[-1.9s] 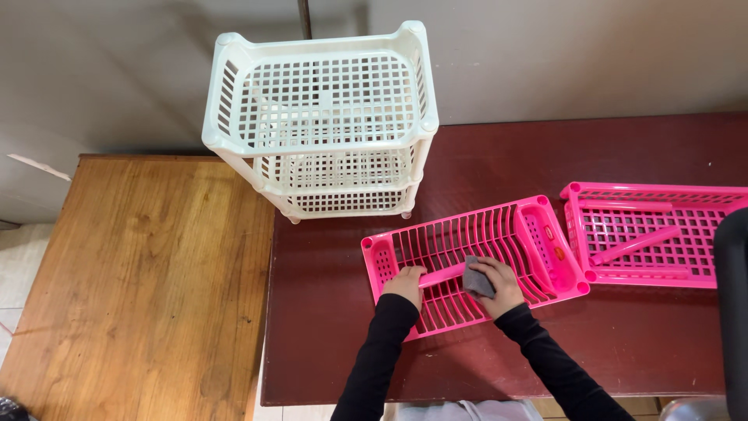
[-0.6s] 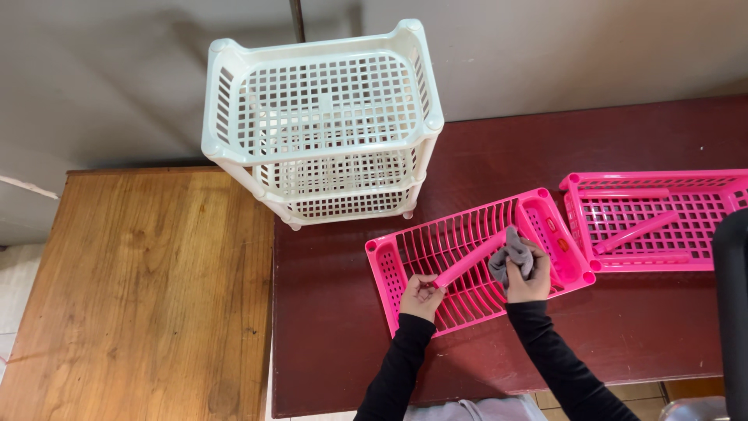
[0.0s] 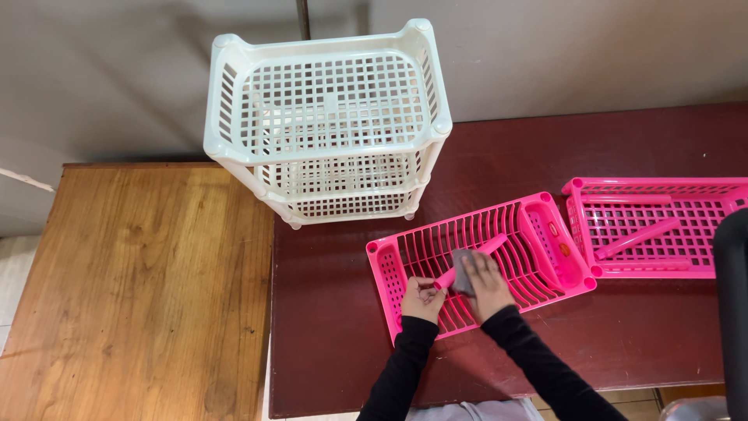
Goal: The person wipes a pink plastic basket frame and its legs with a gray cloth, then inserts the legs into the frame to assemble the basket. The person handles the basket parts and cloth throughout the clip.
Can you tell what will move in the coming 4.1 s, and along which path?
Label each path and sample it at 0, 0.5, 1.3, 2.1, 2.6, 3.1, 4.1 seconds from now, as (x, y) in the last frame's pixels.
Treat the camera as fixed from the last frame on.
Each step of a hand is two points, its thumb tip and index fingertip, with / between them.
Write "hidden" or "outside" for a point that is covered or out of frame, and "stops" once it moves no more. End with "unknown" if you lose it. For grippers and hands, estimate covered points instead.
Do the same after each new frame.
gray cloth: (464, 271) (452, 281) (479, 254) (452, 283) (473, 263) (487, 252) (461, 278)
right hand: (472, 293)/(467, 257) (461, 304)/(449, 273) (483, 272)/(472, 243) (463, 301)/(446, 272) (474, 278)/(469, 249) (489, 261)/(480, 233) (471, 290)/(455, 263)

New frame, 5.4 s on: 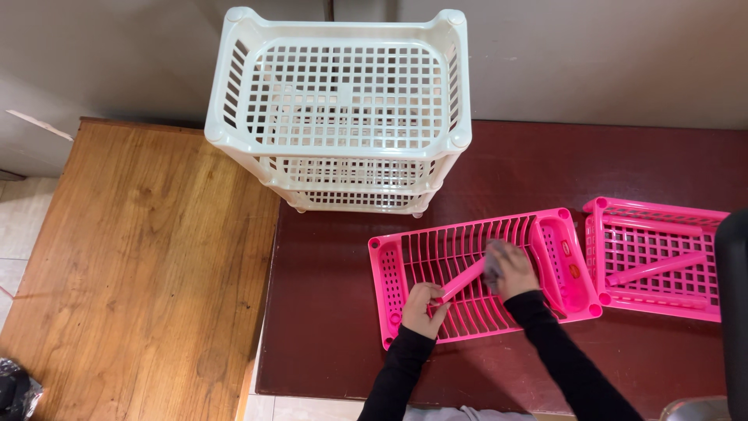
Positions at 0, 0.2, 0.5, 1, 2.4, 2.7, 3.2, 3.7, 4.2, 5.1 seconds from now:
gray cloth: (492, 265) (481, 267) (470, 272) (455, 291) (491, 267) (456, 286) (484, 270) (490, 268) (485, 270) (458, 279)
right hand: (500, 274)/(489, 245) (484, 281)/(480, 250) (474, 288)/(466, 261) (456, 305)/(448, 277) (495, 270)/(486, 245) (464, 299)/(452, 272) (494, 278)/(482, 249) (499, 272)/(486, 244) (494, 279)/(485, 251) (465, 297)/(453, 266)

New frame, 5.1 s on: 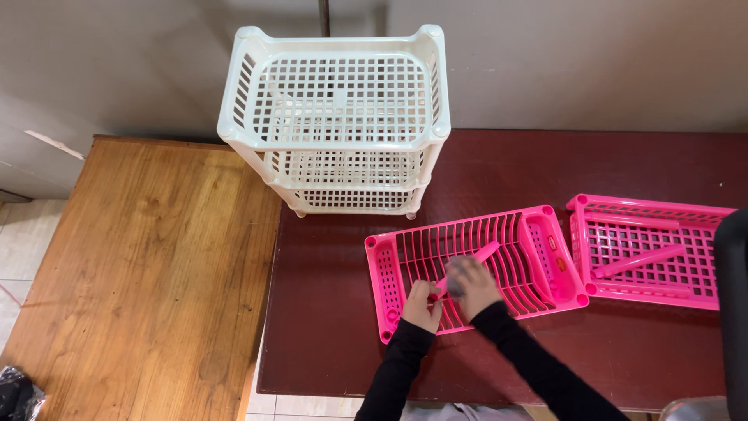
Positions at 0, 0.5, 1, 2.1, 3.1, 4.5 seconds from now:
gray cloth: (456, 278) (478, 270) (484, 273) (478, 277) (451, 289) (454, 283)
right hand: (463, 296)/(450, 265) (482, 279)/(473, 248) (496, 269)/(490, 238) (489, 279)/(481, 251) (454, 308)/(444, 276) (463, 298)/(445, 272)

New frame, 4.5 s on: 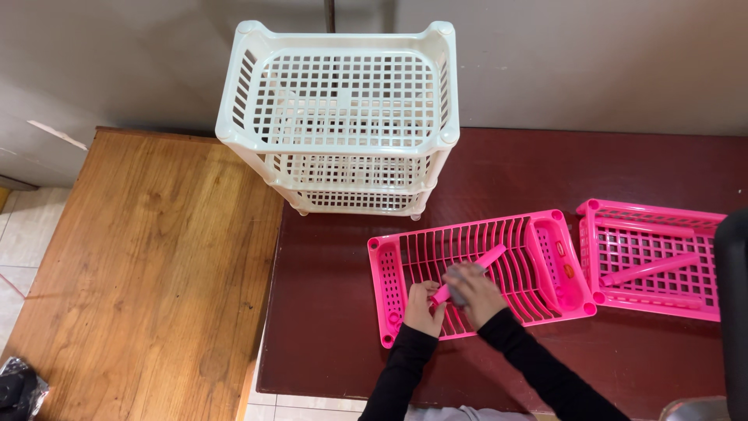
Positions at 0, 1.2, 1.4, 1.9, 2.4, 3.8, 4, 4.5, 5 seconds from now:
gray cloth: (457, 285) (473, 276) (479, 281) (451, 284) (430, 293) (563, 290) (621, 298) (680, 298) (687, 282)
pink plastic tube leg: (469, 274) (466, 277) (466, 278) (460, 277) (449, 276) (510, 285) (566, 290) (635, 285) (645, 284)
left hand: (443, 305)/(436, 287) (443, 306)/(429, 281) (443, 305)/(434, 295) (437, 304)/(428, 291) (418, 308)/(417, 299) (458, 290)/(451, 282) (523, 301)/(515, 287) (598, 290)/(597, 275) (591, 288)/(590, 273)
right hand: (466, 300)/(448, 274) (462, 301)/(453, 268) (488, 274)/(477, 249) (457, 309)/(441, 276) (435, 307)/(420, 282) (567, 284)/(563, 264) (627, 286)/(628, 271) (683, 287)/(688, 270) (685, 280)/(705, 269)

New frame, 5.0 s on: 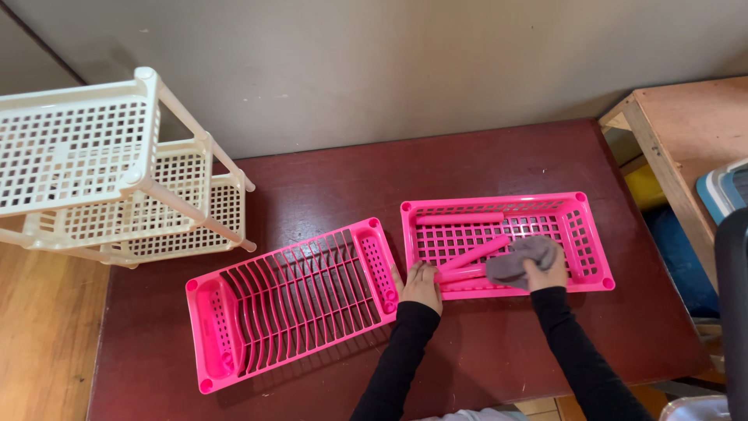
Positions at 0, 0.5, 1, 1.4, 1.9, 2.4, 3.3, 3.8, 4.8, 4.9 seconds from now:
gray cloth: (521, 260) (439, 273) (357, 285) (321, 288) (311, 289) stops
pink plastic tube leg: (473, 255) (473, 255) (473, 255) (473, 255) (473, 255) (480, 271) (425, 247) (390, 207) (425, 192) (424, 193)
left hand: (438, 282)/(434, 267) (421, 281)/(417, 257) (360, 282)/(336, 272) (362, 289)/(331, 262) (449, 297)/(434, 296) (457, 291)/(448, 284) (429, 260)/(421, 246) (397, 214)/(387, 204) (430, 201)/(401, 185) (427, 194)/(404, 186)
right hand: (525, 258)/(541, 244) (449, 283)/(445, 261) (378, 331)/(370, 293) (494, 275)/(493, 265) (514, 286)/(521, 285) (512, 276)/(505, 256) (489, 308)/(488, 271) stops

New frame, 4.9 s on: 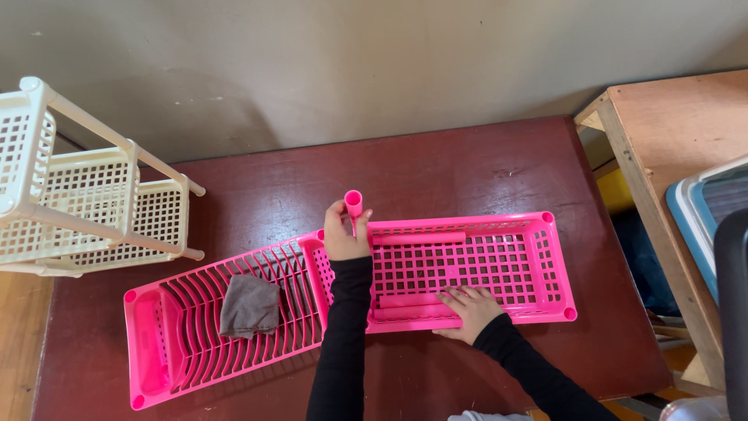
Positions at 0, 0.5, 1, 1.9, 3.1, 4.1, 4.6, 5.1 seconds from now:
pink plastic tube leg: (423, 299) (423, 299) (423, 299) (423, 299) (423, 299) (423, 299) (419, 309) (492, 278)
left hand: (368, 212)/(344, 203) (355, 211)/(345, 200) (364, 209)/(347, 200) (363, 210)/(347, 198) (367, 208)/(350, 204) (406, 304)/(407, 280) (408, 313)/(406, 297) (477, 306)/(458, 263)
right hand: (438, 333)/(440, 291) (437, 331)/(440, 291) (437, 329)/(440, 291) (438, 328)/(440, 290) (438, 329)/(440, 291) (440, 332)/(440, 288) (438, 335)/(447, 289) (494, 281)/(492, 262)

